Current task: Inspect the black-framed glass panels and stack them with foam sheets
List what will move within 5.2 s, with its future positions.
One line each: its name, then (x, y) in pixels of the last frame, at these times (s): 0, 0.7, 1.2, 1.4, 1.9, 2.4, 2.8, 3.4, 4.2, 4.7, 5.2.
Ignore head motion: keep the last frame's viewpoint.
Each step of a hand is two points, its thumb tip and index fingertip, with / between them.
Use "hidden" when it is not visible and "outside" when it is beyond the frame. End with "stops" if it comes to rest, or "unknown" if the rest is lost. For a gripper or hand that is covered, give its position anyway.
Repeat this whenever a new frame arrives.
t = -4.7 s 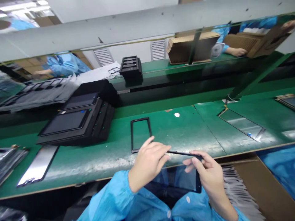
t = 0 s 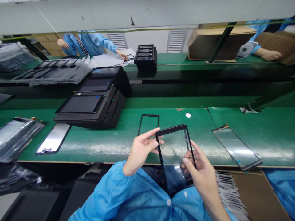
black-framed glass panel with blue tab: (177, 161) (182, 166) (190, 170) (186, 165) (187, 157) (190, 158) (182, 162) (178, 170) (164, 160) (155, 145) (161, 145)
thin black plastic frame: (174, 158) (176, 165) (177, 169) (176, 162) (174, 158) (172, 159) (175, 161) (166, 165) (161, 162) (160, 150) (166, 147)
left hand: (160, 141)/(159, 129) (163, 149)/(163, 137) (161, 151)/(163, 142) (172, 158)/(178, 144) (158, 141)/(156, 134) (155, 143)/(152, 136) (165, 147)/(171, 139) (168, 146)/(174, 142) (158, 154)/(164, 136) (140, 138)/(138, 128) (151, 137)/(157, 137)
right hand: (185, 156)/(190, 141) (198, 144)/(193, 134) (197, 145)/(192, 145) (184, 148)/(181, 141) (209, 144)/(198, 153) (209, 143)/(197, 151) (200, 152)/(196, 148) (190, 145)/(176, 142) (167, 140)/(164, 146) (185, 139)/(181, 135) (197, 135)/(183, 126)

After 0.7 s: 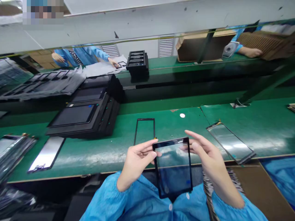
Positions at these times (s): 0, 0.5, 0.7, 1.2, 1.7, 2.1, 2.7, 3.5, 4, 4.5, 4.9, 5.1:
black-framed glass panel with blue tab: (173, 168) (179, 171) (175, 166) (177, 158) (178, 159) (173, 164) (167, 172) (153, 164) (146, 150) (154, 149) (159, 139) (158, 139)
thin black plastic frame: (173, 168) (174, 172) (172, 164) (169, 160) (167, 162) (172, 164) (163, 168) (158, 167) (158, 155) (164, 151) (167, 143) (167, 143)
left hand: (159, 152)/(158, 140) (157, 155)/(158, 146) (168, 161)/(173, 146) (152, 145)/(151, 138) (150, 147)/(147, 140) (161, 150)/(165, 142) (163, 149)/(169, 144) (154, 158)/(159, 139) (135, 144)/(133, 133) (146, 141)/(153, 141) (150, 150)/(156, 140) (151, 160)/(155, 141)
right hand: (192, 144)/(186, 135) (190, 145)/(186, 145) (178, 150)/(175, 143) (202, 143)/(194, 153) (201, 142)/(192, 151) (194, 152)/(191, 148) (183, 146)/(171, 144) (161, 143)/(159, 149) (179, 140)/(176, 136) (189, 135)/(178, 127) (168, 136)/(176, 126) (169, 136)/(178, 126)

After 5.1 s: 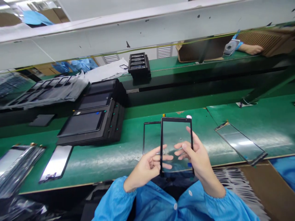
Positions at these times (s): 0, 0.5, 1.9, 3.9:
black-framed glass panel with blue tab: (177, 147) (177, 152) (180, 151) (110, 128)
thin black plastic frame: (177, 147) (177, 152) (181, 151) (109, 128)
left hand: (166, 166)/(166, 146) (166, 162)/(163, 139) (160, 146)/(165, 140) (96, 140)/(93, 130)
right hand: (182, 141)/(187, 128) (179, 144)/(183, 130) (178, 160)/(178, 153) (123, 133)/(114, 130)

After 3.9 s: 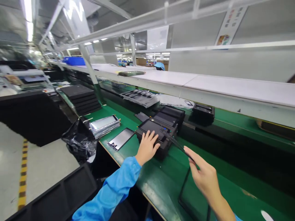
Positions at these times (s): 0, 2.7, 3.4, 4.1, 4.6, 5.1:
black-framed glass panel with blue tab: (180, 147) (155, 129) stops
thin black plastic frame: (197, 192) (198, 190) outside outside outside outside
left hand: (160, 147)/(161, 138) (195, 168)/(192, 164) (216, 194)/(212, 177) outside/(245, 213) outside/(247, 215) outside/(240, 211)
right hand: (190, 160)/(182, 152) outside outside outside outside outside

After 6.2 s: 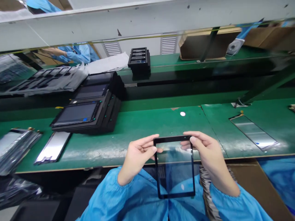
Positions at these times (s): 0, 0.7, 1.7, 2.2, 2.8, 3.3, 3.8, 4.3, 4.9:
thin black plastic frame: (175, 167) (176, 171) (181, 170) (177, 171) (172, 154) (170, 157) (169, 160) (174, 168) (178, 170)
black-framed glass panel with green tab: (175, 167) (176, 171) (181, 170) (177, 171) (172, 154) (170, 157) (169, 160) (174, 168) (178, 170)
left hand: (159, 147)/(158, 135) (161, 150)/(161, 139) (149, 139)/(152, 151) (159, 147)/(164, 149) (155, 142)/(154, 134) (153, 144)/(149, 137) (160, 148)/(163, 131) (166, 147)/(169, 143) (169, 160)/(170, 141)
right hand: (189, 136)/(184, 135) (191, 142)/(186, 138) (193, 138)/(190, 136) (193, 146)/(188, 144) (202, 140)/(194, 145) (200, 139)/(194, 151) (185, 149)/(182, 144) (194, 140)/(182, 143) (177, 149)/(173, 156)

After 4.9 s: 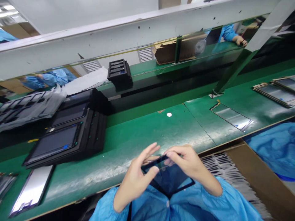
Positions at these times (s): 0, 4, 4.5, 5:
left hand: (159, 167)/(158, 146) (185, 151)/(195, 140) (186, 149)/(199, 139) (190, 151)/(196, 142)

